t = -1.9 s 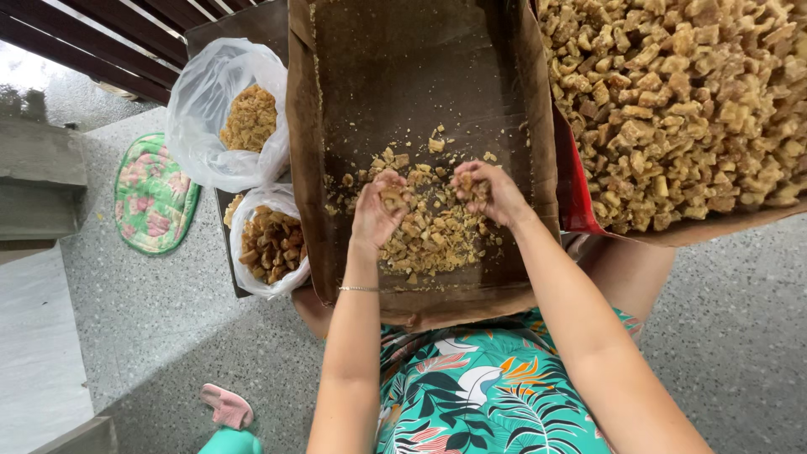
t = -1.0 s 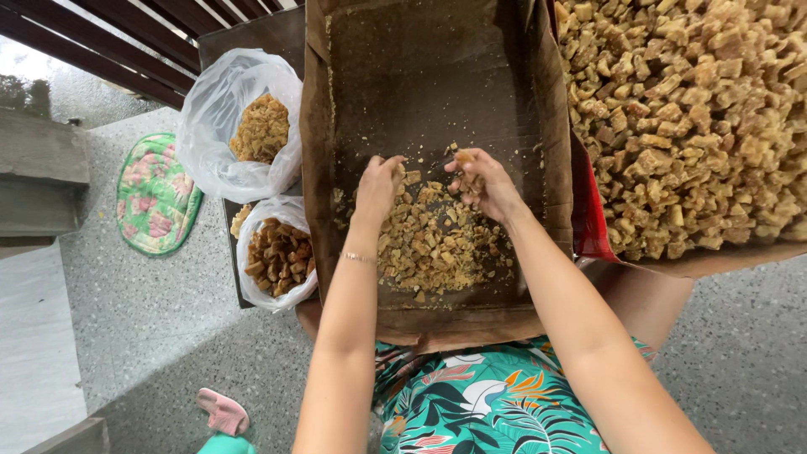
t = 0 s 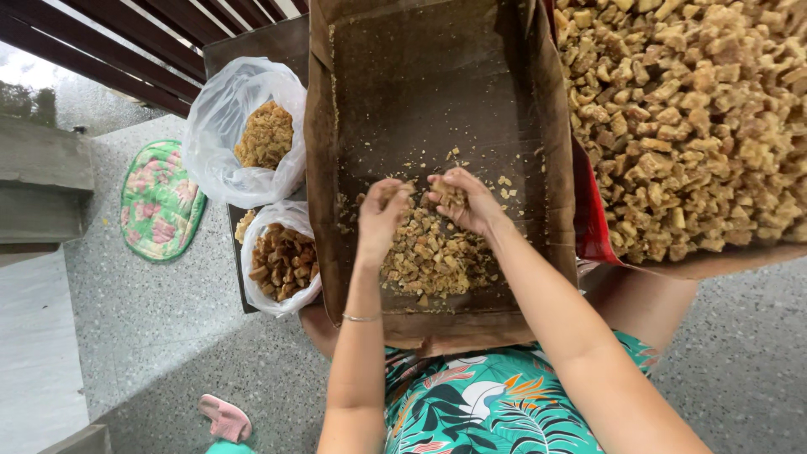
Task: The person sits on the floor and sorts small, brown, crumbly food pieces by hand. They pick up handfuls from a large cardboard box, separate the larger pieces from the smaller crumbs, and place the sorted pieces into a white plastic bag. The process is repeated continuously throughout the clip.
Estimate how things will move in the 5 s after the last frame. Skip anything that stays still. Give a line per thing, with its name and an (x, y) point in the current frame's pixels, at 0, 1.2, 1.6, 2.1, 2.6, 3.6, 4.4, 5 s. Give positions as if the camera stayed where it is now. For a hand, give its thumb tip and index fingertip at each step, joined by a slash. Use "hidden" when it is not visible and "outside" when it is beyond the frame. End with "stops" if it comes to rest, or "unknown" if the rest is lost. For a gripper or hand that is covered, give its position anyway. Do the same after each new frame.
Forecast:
handful of brown food pieces: (450, 197) (568, 185) hidden hidden hidden hidden hidden hidden
left hand: (405, 193)/(404, 184) (401, 227)/(404, 219) (411, 235)/(409, 224) (426, 196)/(420, 190) (431, 221)/(436, 208) (464, 233)/(469, 223) (396, 197)/(399, 191) (399, 199)/(404, 197)
right hand: (448, 176)/(447, 181) (600, 147)/(573, 158) outside (486, 220)/(483, 215) (490, 214)/(470, 218) (496, 213)/(464, 220) (498, 214)/(484, 218) (497, 215)/(484, 218)

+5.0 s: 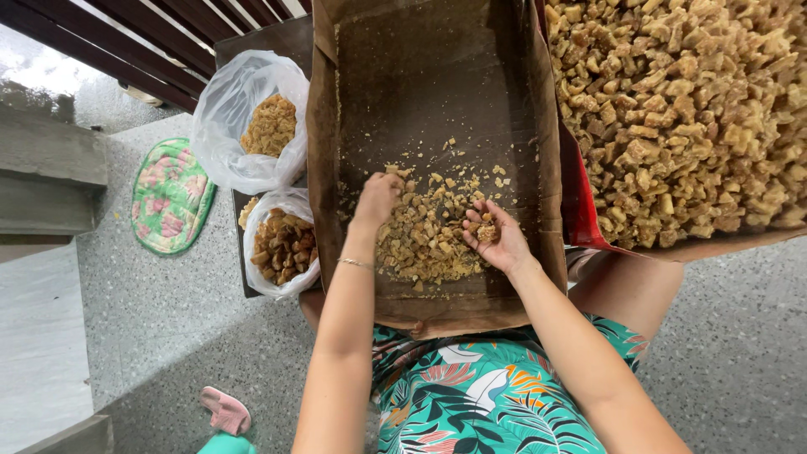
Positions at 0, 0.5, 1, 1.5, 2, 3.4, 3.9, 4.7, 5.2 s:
handful of brown food pieces: (485, 228) (476, 226) (480, 221) (481, 220) (476, 221) (493, 214) hidden hidden hidden
left hand: (397, 185)/(401, 184) (421, 185)/(424, 173) (408, 195)/(409, 184) (410, 194)/(427, 189) (451, 205)/(458, 185) (443, 186)/(449, 176) (439, 211)/(434, 202) (381, 161)/(383, 152) (405, 181)/(409, 177)
right hand: (491, 201)/(478, 204) (488, 198)/(469, 203) (495, 196)/(477, 198) (495, 198)/(480, 198) (496, 194)/(471, 195) (508, 187)/(492, 191) outside (504, 205)/(500, 202) (507, 233)/(509, 224)

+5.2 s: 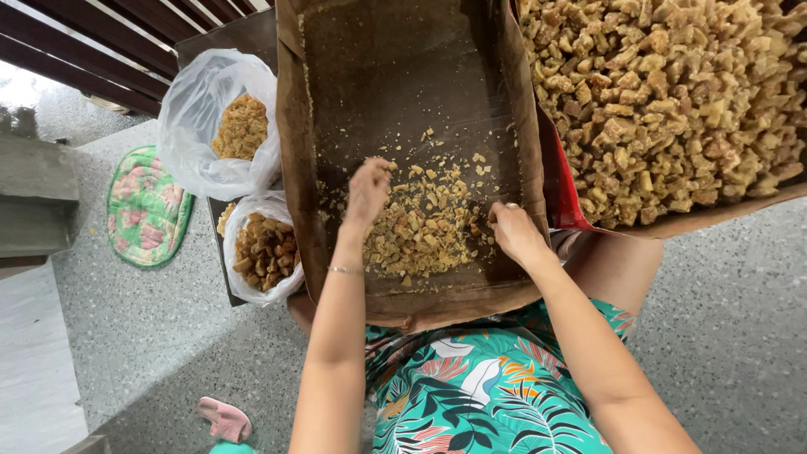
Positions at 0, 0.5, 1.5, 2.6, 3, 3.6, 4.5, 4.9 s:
handful of brown food pieces: hidden hidden hidden (484, 219) (485, 217) (480, 224) (500, 208) (480, 206)
left hand: (386, 180)/(390, 176) (426, 236)/(432, 223) (403, 216)/(389, 193) (428, 196)/(428, 180) (409, 176)/(410, 167) (429, 164)/(433, 155) (439, 203)/(443, 195) (441, 182)/(447, 171)
right hand: (492, 225)/(494, 216) (484, 202)/(486, 187) (453, 241)/(435, 234) (488, 190)/(480, 199) (492, 186)/(477, 192) (486, 196)/(474, 202) (520, 182)/(502, 188) (500, 180)/(477, 185)

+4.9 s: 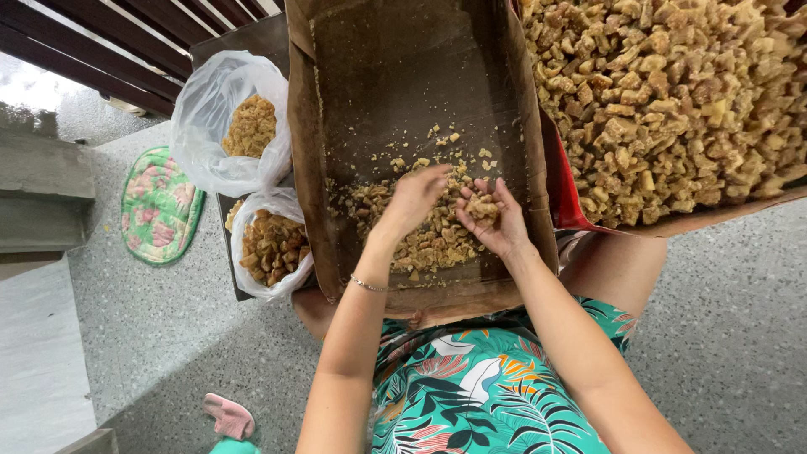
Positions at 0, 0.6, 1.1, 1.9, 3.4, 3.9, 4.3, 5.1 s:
handful of brown food pieces: (482, 207) (496, 209) (478, 209) (501, 203) (502, 206) (496, 207) (491, 206) hidden
left hand: (442, 183)/(449, 172) (415, 198)/(422, 196) (440, 198)/(447, 196) (415, 203)/(414, 193) (433, 195)/(431, 195) (449, 197)/(455, 192) (453, 202)/(471, 184) (384, 188)/(385, 178)
right hand: (501, 181)/(479, 186) (506, 182)/(492, 186) (497, 181)/(470, 183) (525, 174)/(502, 178) (522, 178)/(503, 182) (517, 178)/(488, 173) (503, 184)/(486, 185) (658, 91)/(686, 69)

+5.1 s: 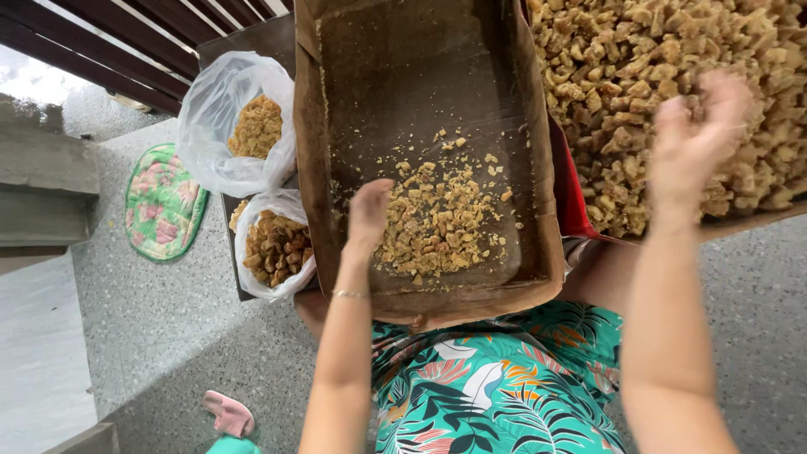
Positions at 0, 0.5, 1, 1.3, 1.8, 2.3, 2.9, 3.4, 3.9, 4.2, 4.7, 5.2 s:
handful of brown food pieces: hidden hidden hidden (503, 216) (500, 218) (487, 222) (488, 219) (500, 208) (502, 207) (485, 213) (508, 204) (490, 210)
left hand: (392, 189)/(393, 179) (421, 193)/(421, 191) (436, 182)/(441, 173) (416, 208)/(412, 207) (410, 198)/(404, 192) (426, 209)/(432, 195) (423, 215)/(422, 204) (441, 228)/(448, 218) (426, 218)/(430, 210) (458, 208)/(469, 200) (448, 233)/(449, 227) (450, 208)/(451, 189)
right hand: (673, 98)/(702, 76) (487, 198)/(486, 193) (498, 186)/(479, 197) (512, 184)/(494, 189) (502, 186)/(488, 194) (494, 190)/(471, 196) (494, 188)/(474, 192) (510, 180)/(498, 186) (513, 179)/(497, 179) (499, 183)/(472, 188) (514, 181)/(506, 180) (502, 180)/(478, 183)

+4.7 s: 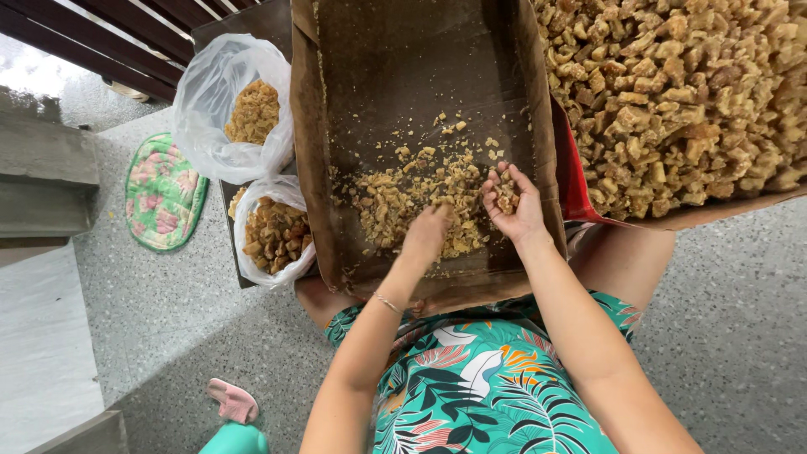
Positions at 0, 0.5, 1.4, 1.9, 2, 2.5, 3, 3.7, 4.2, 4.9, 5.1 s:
handful of brown food pieces: (507, 192) (488, 198) (508, 186) (504, 188) (544, 167) hidden hidden hidden hidden hidden hidden
left hand: (446, 222)/(447, 216) (448, 196)/(448, 177) (431, 199)/(438, 192) (459, 177)/(464, 163) (440, 179)/(448, 168) (447, 193)/(452, 194) (415, 184)/(424, 181) (434, 197)/(434, 193) (461, 184)/(460, 176) (435, 188)/(438, 164) (437, 226)/(441, 209)
right hand: (512, 169)/(504, 168) (500, 167)/(475, 170) (521, 164)/(508, 161) (510, 156)/(502, 161) (559, 138)/(553, 144) (700, 68)/(709, 76) (476, 184)/(469, 181) (483, 194)/(470, 188) (483, 171)/(478, 177) (507, 180)/(502, 177) (471, 223)/(472, 213)

